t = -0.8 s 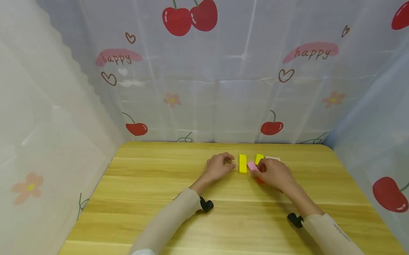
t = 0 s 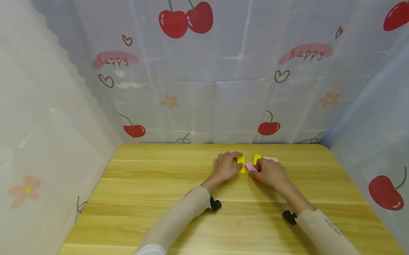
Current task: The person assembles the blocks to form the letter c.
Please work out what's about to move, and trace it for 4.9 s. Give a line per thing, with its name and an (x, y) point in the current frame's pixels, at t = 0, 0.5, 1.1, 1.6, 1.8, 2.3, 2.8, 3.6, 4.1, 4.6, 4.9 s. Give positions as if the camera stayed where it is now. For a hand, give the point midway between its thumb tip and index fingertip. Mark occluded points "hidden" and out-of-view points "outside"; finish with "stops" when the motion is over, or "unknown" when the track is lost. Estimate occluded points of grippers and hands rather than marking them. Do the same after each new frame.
long yellow block: (241, 164) (241, 164) (233, 164) (222, 167) (218, 170) (209, 174) (202, 176) (195, 178) stops
light pink block: (251, 168) (251, 167) (249, 168) (246, 168) (244, 167) (240, 165) (233, 162) (221, 160) (217, 160) (212, 161) (209, 162)
left hand: (245, 160) (246, 162) (239, 162) (228, 166) (224, 168) (214, 173) (207, 175) (200, 176) stops
right hand: (256, 174) (256, 174) (255, 172) (251, 170) (249, 169) (245, 165) (237, 162) (226, 160) (222, 160) (216, 160) (214, 160)

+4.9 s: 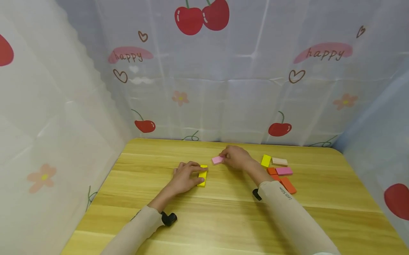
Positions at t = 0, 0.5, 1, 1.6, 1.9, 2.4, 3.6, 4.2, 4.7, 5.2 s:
light pink block: (218, 160) (216, 160) (213, 160) stops
right hand: (222, 159) (220, 158) (218, 158) (215, 159) (214, 159) (214, 159) (234, 158) (268, 171) (275, 178) (275, 178)

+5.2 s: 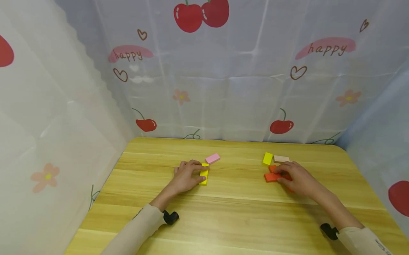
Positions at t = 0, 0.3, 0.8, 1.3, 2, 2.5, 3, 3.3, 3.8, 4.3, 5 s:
orange block: (272, 177) (272, 177) (270, 177) (269, 180) (264, 183) (262, 184) (258, 186) (255, 188) (251, 190) (244, 191) (234, 192)
right hand: (277, 176) (277, 177) (276, 178) (275, 180) (269, 185) (267, 187) (263, 191) (260, 192) (256, 192) (249, 195) (239, 196)

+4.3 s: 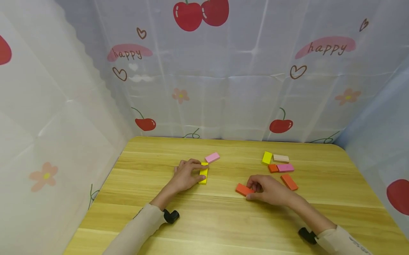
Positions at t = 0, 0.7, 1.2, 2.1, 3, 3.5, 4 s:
orange block: (244, 191) (234, 192) (227, 192) (218, 194) (211, 193) stops
right hand: (249, 194) (239, 196) (231, 197) (222, 197) (214, 196) (212, 196) (212, 194)

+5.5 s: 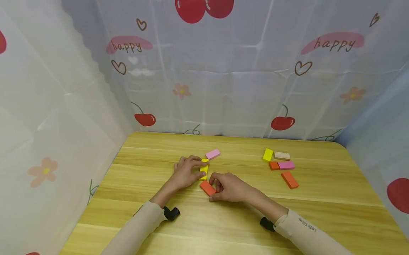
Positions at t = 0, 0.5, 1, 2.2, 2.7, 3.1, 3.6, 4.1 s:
orange block: (290, 180) (290, 180) hidden (289, 178) (288, 179) (285, 180) (283, 180) (281, 182)
right hand: (212, 193) (217, 190) (258, 178) (292, 182) (290, 183) (288, 182) (287, 183) (285, 185)

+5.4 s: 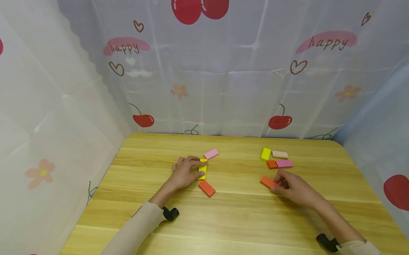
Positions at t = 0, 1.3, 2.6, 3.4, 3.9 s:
orange block: (269, 183) (261, 187) (248, 193) (238, 196) (233, 197)
right hand: (274, 186) (266, 190) (253, 195) (244, 199) (239, 200)

